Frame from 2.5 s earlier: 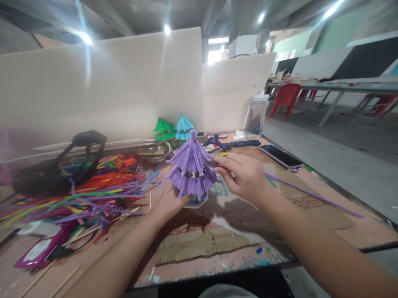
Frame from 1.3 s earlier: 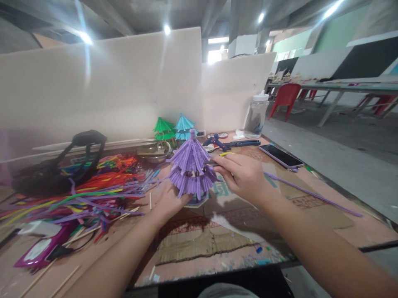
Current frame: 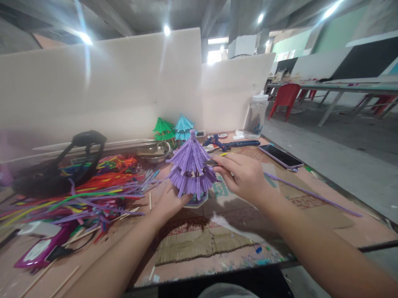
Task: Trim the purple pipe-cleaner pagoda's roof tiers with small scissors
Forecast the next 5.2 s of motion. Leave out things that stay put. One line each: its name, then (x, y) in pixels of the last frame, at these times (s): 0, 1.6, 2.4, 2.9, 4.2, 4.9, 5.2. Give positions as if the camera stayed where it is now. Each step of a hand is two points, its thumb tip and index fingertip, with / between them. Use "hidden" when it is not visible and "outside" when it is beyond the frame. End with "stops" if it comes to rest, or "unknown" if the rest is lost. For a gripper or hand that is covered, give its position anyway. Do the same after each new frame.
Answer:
small metal scissors: (213, 163) (212, 157) (208, 150) (208, 161) stops
right hand: (214, 169)/(212, 161) (216, 164)/(214, 156) (214, 153)/(209, 145) (211, 164)/(209, 159) (211, 167)/(209, 162) (213, 162)/(212, 157) (213, 164)/(211, 158)

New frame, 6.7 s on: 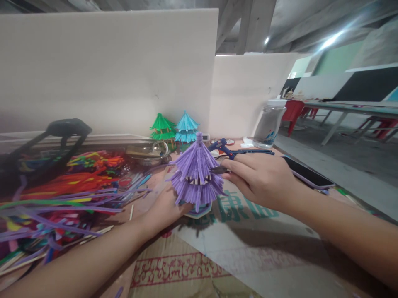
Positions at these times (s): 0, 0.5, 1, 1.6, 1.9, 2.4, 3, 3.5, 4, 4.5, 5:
left hand: (190, 196)/(192, 191) (192, 196)/(192, 192) (192, 196)/(194, 189) (193, 197)/(193, 193) (194, 197)/(195, 187) (193, 198)/(196, 185) (194, 196)/(197, 183) (193, 197)/(196, 184) (193, 197)/(195, 187) (194, 197)/(196, 188) (194, 197)/(198, 185)

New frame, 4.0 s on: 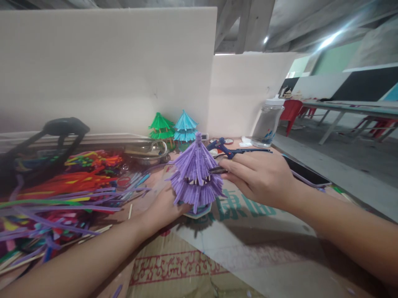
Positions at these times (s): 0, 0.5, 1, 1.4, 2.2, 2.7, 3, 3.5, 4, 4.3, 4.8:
small metal scissors: (219, 171) (219, 170) (219, 171) (219, 169) (219, 169) (225, 163) (225, 164) (225, 164) (223, 167) stops
left hand: (192, 196)/(194, 186) (193, 196)/(194, 187) (192, 196)/(197, 184) (193, 196)/(196, 181) (191, 199)/(196, 182) (198, 200)/(199, 179) (194, 200)/(199, 184) (196, 200)/(201, 185) (196, 200)/(198, 184) stops
right hand: (224, 174)/(221, 165) (224, 175)/(220, 165) (225, 174)/(221, 165) (223, 176)/(220, 165) (225, 174)/(221, 164) (232, 167)/(226, 157) (232, 169)/(226, 158) (232, 170)/(227, 159) (230, 171)/(224, 161) (230, 171)/(225, 161) (226, 173)/(224, 161)

